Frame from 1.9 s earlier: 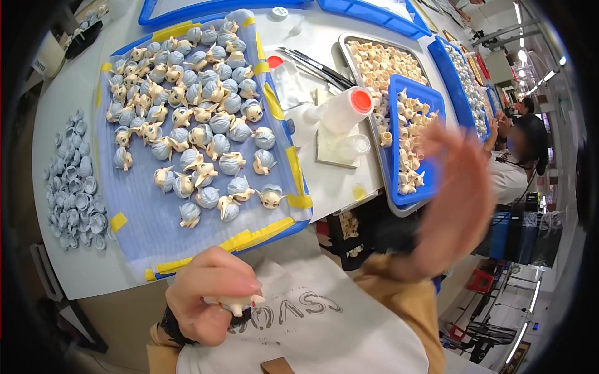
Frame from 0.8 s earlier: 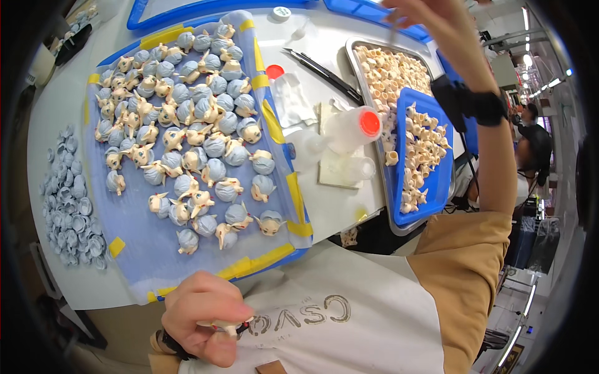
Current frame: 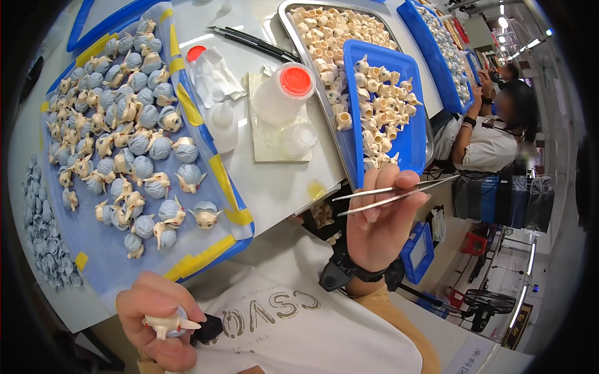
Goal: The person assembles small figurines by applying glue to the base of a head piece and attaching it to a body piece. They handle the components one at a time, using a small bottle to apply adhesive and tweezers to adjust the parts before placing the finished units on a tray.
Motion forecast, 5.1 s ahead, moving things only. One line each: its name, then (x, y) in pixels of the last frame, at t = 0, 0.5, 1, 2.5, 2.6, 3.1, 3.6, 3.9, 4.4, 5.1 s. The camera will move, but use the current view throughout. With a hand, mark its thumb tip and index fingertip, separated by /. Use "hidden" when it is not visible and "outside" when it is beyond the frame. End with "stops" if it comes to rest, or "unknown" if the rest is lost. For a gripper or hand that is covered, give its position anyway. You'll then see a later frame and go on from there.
figurine head with blue hair and pointed ears: (168, 324) (169, 318) (188, 324) (202, 317) (207, 306) (231, 309) (232, 308) (233, 307) (233, 306) (228, 302)
metal tweezers: (395, 194) (363, 208) (361, 194) (358, 198) (361, 205) (312, 329) (313, 323) (311, 321) (308, 319) (299, 319)
left hand: (167, 343)/(151, 285) (169, 346)/(150, 282) (197, 359)/(183, 301) (207, 337)/(189, 284) (232, 327)/(206, 272) (248, 313)/(233, 275) (250, 318)/(228, 286) (248, 311)/(228, 283) (249, 310)/(226, 281) (247, 306)/(218, 279)
right hand: (426, 196)/(401, 171) (382, 208)/(386, 175) (344, 185)/(361, 180) (339, 187)/(356, 183) (351, 203)/(366, 197) (320, 342)/(345, 335) (305, 331)/(334, 330) (301, 331)/(331, 330) (298, 328)/(327, 329) (292, 328)/(315, 328)

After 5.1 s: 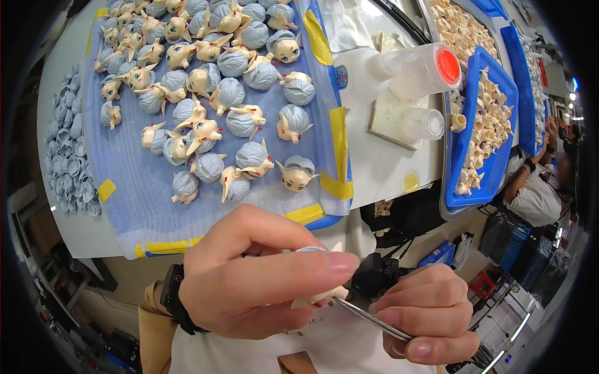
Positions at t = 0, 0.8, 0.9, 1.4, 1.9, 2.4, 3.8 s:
metal tweezers: (376, 321) (377, 319) (377, 320) (377, 319) (377, 318) (377, 330) (376, 350)
left hand: (328, 297)/(327, 268) (330, 300)/(326, 265) (332, 299)/(329, 263) (331, 304)/(327, 259) (331, 299)/(328, 262) (327, 289)/(340, 269) (313, 328)/(327, 292)
right hand: (377, 333)/(411, 339) (371, 332)/(408, 336) (372, 333)/(413, 339) (377, 333)/(415, 343) (376, 335)/(416, 341) (381, 340)/(415, 351) (392, 360)/(413, 370)

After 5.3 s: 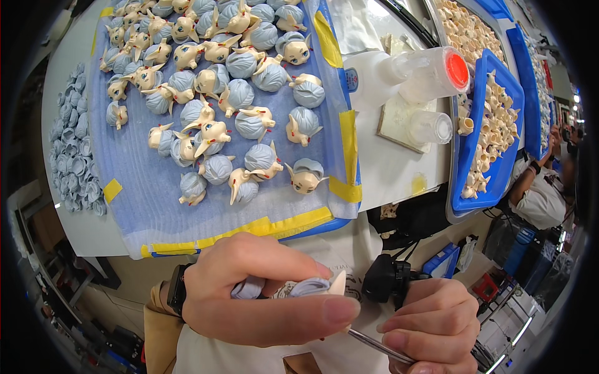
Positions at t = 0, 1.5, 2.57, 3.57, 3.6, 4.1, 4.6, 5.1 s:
figurine head with blue hair and pointed ears: (314, 290) (314, 287) (286, 292) (309, 286) (309, 289) (323, 298) stops
metal tweezers: (384, 348) (382, 346) (453, 202) (407, 303) (399, 312) (382, 337) stops
left hand: (332, 317)/(353, 296) (323, 305)/(343, 290) (311, 301)/(308, 284) (329, 295)/(324, 269) (332, 298)/(326, 270) (325, 318)/(337, 272) stops
right hand: (401, 362)/(427, 371) (405, 365)/(437, 373) (438, 190)/(459, 194) (411, 309)/(440, 320) (403, 319)/(432, 330) (395, 350)/(421, 351) stops

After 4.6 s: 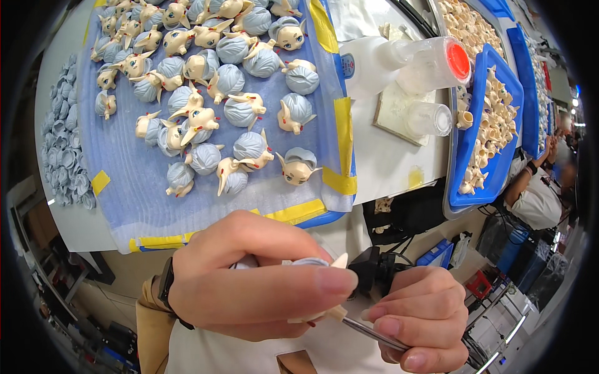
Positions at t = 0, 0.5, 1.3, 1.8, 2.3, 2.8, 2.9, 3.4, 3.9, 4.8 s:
figurine head with blue hair and pointed ears: (316, 297) (315, 297) (284, 286) (290, 290) stops
metal tweezers: (378, 336) (378, 335) (490, 219) (475, 204) (473, 205) (473, 203) (473, 203) (478, 205) stops
left hand: (316, 318)/(330, 276) (318, 315)/(330, 274) (302, 288)/(319, 264) (315, 301)/(321, 266) (314, 301)/(319, 264) (314, 301)/(321, 260) stops
right hand: (389, 354)/(419, 357) (391, 353)/(420, 356) (479, 211)/(504, 213) (462, 186)/(480, 187) (459, 187)/(480, 187) unknown

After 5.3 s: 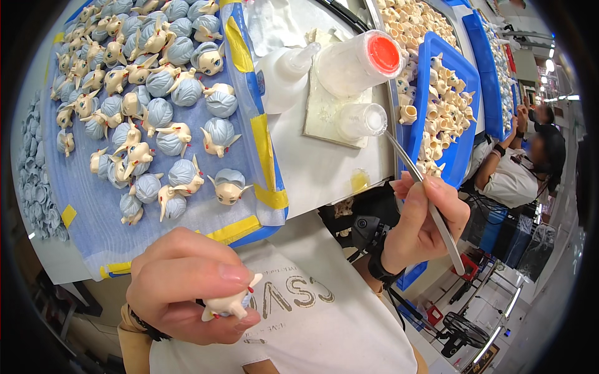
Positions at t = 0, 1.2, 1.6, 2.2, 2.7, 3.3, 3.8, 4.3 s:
figurine head with blue hair and pointed ears: (228, 300) (211, 296) (202, 311) (229, 329) (212, 338) (197, 321) (214, 334) (208, 325)
metal tweezers: (429, 200) (412, 278) (384, 292) (413, 284) (272, 226) (240, 218) (301, 245) (294, 235)
left hand: (260, 311)/(242, 273) (234, 327)/(215, 272) (201, 326)/(209, 298) (226, 333)/(230, 310) (213, 335)/(216, 327) (202, 346)/(209, 333) (216, 359)/(222, 348) (203, 334)/(213, 323)
right hand: (413, 183)/(433, 182) (399, 316)/(432, 300) (376, 336)/(396, 326) (340, 326)/(397, 327) (258, 326)/(276, 319) (241, 318)/(245, 301) (252, 332)/(254, 318) (250, 326)/(244, 305)

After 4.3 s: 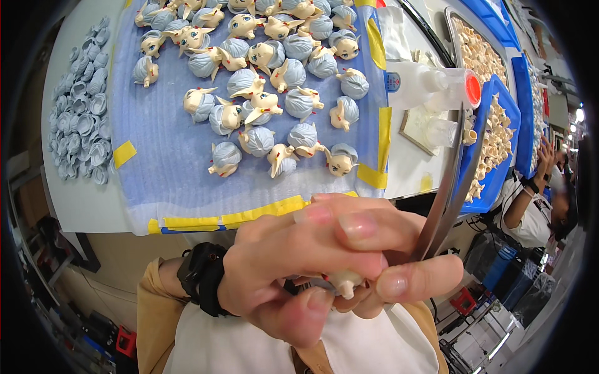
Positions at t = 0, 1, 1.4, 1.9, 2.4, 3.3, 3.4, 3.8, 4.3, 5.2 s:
figurine head with blue hair and pointed ears: (343, 282) (366, 301) (374, 316) (366, 316) (363, 309) (359, 303) (360, 303) (360, 298) (359, 288) (280, 309)
metal tweezers: (449, 192) (426, 179) (385, 176) (368, 175) (372, 176) (379, 169) (383, 170) (388, 164) (389, 162) (414, 194)
left hand: (325, 296)/(379, 269) (361, 281)/(333, 298) (376, 307)/(307, 286) (347, 302)/(289, 291) (330, 296)/(329, 300) (328, 300)/(368, 282) (330, 302)/(373, 284) (332, 299)/(376, 272) (334, 296)/(378, 280) (279, 361)/(269, 235)
right hand: (368, 285)/(410, 247) (374, 297)/(407, 250) (398, 320)/(427, 288) (349, 298)/(366, 249) (344, 285)/(366, 235) (337, 270)/(371, 224) (338, 270)/(374, 224) (333, 277)/(376, 234) (327, 278)/(375, 241) (405, 217)/(403, 190)

